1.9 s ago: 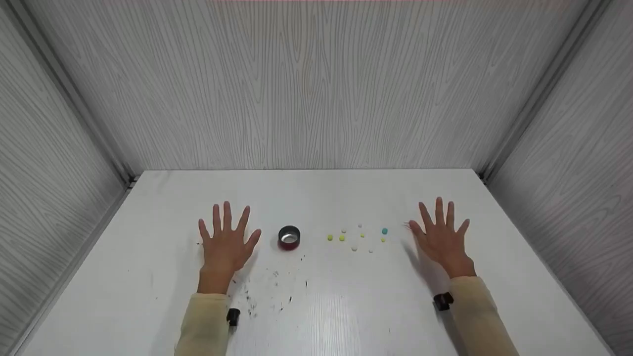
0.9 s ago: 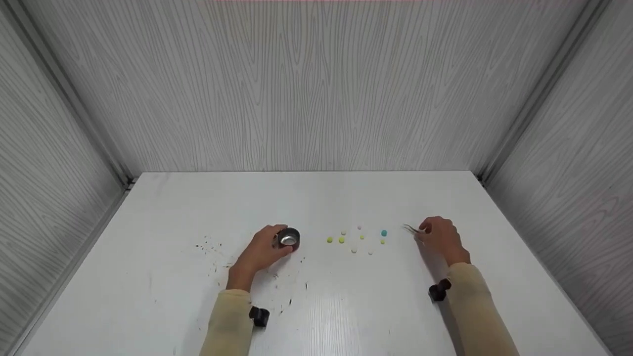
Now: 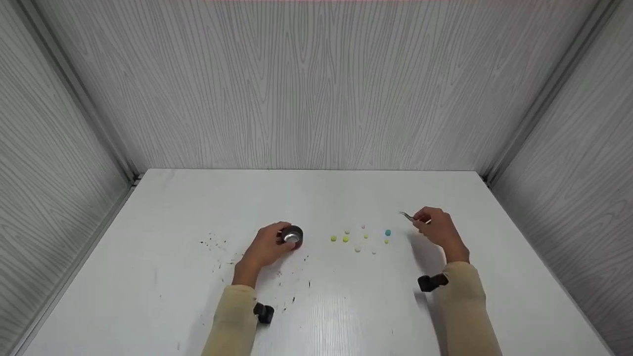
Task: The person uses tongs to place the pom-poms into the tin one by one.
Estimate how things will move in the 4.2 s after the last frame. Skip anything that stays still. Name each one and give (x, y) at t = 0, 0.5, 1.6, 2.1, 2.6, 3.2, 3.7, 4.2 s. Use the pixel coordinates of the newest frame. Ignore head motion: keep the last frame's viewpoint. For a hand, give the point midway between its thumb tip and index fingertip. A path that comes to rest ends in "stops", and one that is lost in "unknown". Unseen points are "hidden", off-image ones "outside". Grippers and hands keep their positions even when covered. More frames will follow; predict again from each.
metal tweezers: (412, 219) (406, 227) (406, 230) (399, 225) (364, 220) (335, 221) (320, 226) (316, 229)
blue pom-pom: (388, 232) (388, 232) (389, 233) (381, 227) (347, 223) (317, 226) (302, 230) (296, 235)
right hand: (409, 217) (402, 224) (401, 227) (395, 222) (361, 217) (331, 218) (316, 221) (315, 225)

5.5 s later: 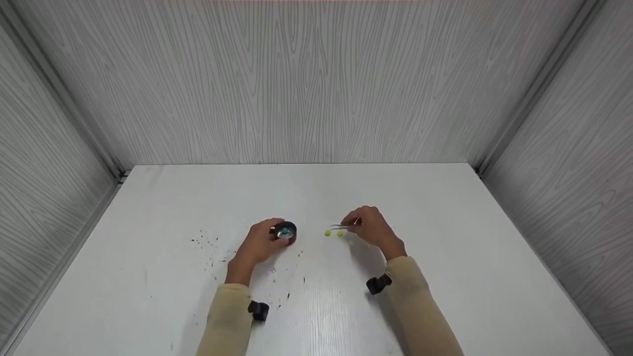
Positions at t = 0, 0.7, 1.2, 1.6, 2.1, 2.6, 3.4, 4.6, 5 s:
metal tweezers: (343, 226) (342, 228) (343, 225) (335, 223) (319, 221) (310, 227) (328, 221) (355, 227) (355, 227)
yellow pom-pom: (327, 233) (328, 233) (327, 229) (319, 227) (302, 225) (292, 229) (290, 235) hidden hidden
right hand: (340, 221) (340, 223) (341, 220) (333, 218) (316, 216) (307, 220) (323, 216) (351, 222) (352, 222)

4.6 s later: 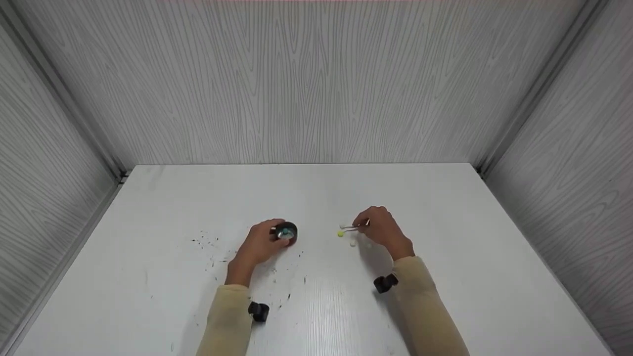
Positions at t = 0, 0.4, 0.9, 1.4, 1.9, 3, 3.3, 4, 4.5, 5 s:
metal tweezers: (356, 227) (356, 228) (353, 224) (335, 219) (315, 220) (323, 221) (339, 219) (357, 218) stops
yellow pom-pom: (340, 234) (341, 234) (337, 227) (320, 223) (300, 225) (290, 233) stops
right hand: (352, 223) (352, 223) (349, 219) (332, 215) (313, 216) (318, 216) (334, 214) (351, 213) (354, 217) (356, 218)

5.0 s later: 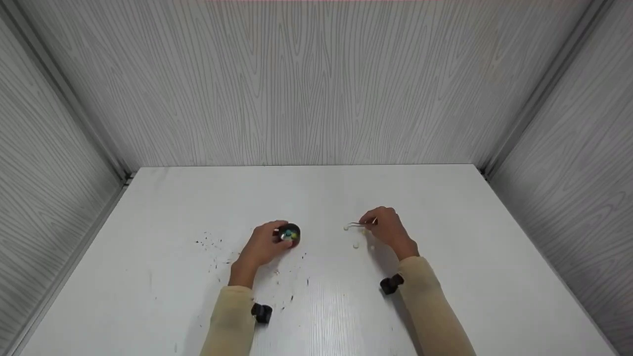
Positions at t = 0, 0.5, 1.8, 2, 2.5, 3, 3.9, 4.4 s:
metal tweezers: (361, 223) (359, 222) (315, 222) (313, 222) (313, 223) (313, 224) (347, 218) (364, 218)
white pom-pom: (346, 227) (343, 225) (298, 226) (296, 226) (296, 228) stops
right hand: (359, 220) (357, 217) (312, 217) (310, 218) (311, 218) (311, 219) (343, 215) (359, 214)

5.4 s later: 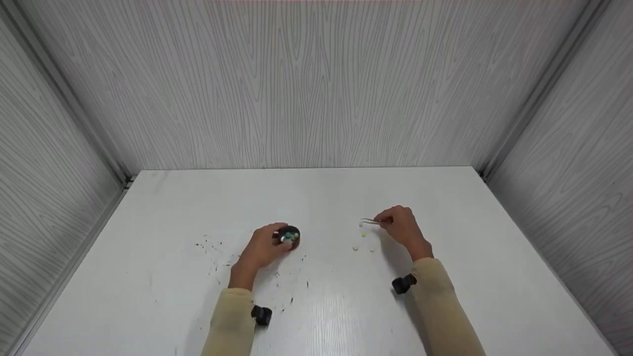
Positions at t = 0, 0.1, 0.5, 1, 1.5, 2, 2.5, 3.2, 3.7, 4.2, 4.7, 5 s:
metal tweezers: (376, 221) (376, 222) (376, 222) (375, 221) (369, 220) (352, 220) (336, 225) (317, 231) (314, 234) (321, 229) (346, 225) (358, 227)
small lilac pom-pom: (361, 224) (361, 224) (361, 224) (359, 223) (352, 220) (335, 222) (318, 228) (299, 235) (296, 237) hidden hidden hidden
right hand: (374, 217) (374, 218) (376, 219) (375, 217) (367, 216) (351, 216) (335, 221) (316, 226) (313, 228) (319, 225) (341, 222) (351, 224)

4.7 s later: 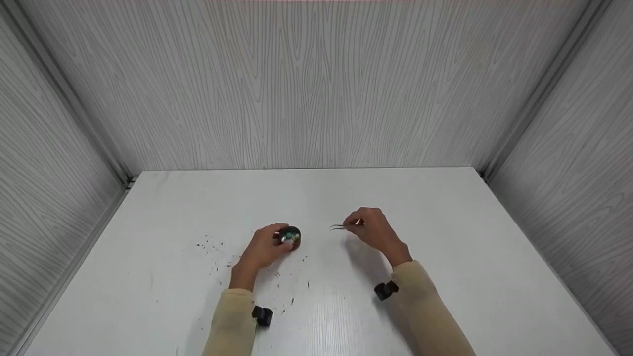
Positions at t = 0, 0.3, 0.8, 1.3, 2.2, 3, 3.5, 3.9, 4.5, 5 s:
metal tweezers: (346, 225) (358, 228) (369, 232) (371, 237) (370, 237) (336, 226) (313, 227) (313, 228) (323, 227) (318, 228)
white pom-pom: (356, 248) (356, 248) (356, 248) (356, 248) (355, 246) (320, 232) (297, 232) stops
right hand: (341, 222) (352, 224) (363, 229) (367, 232) (367, 233) (332, 220) (310, 222) (311, 224) (319, 223) (312, 223)

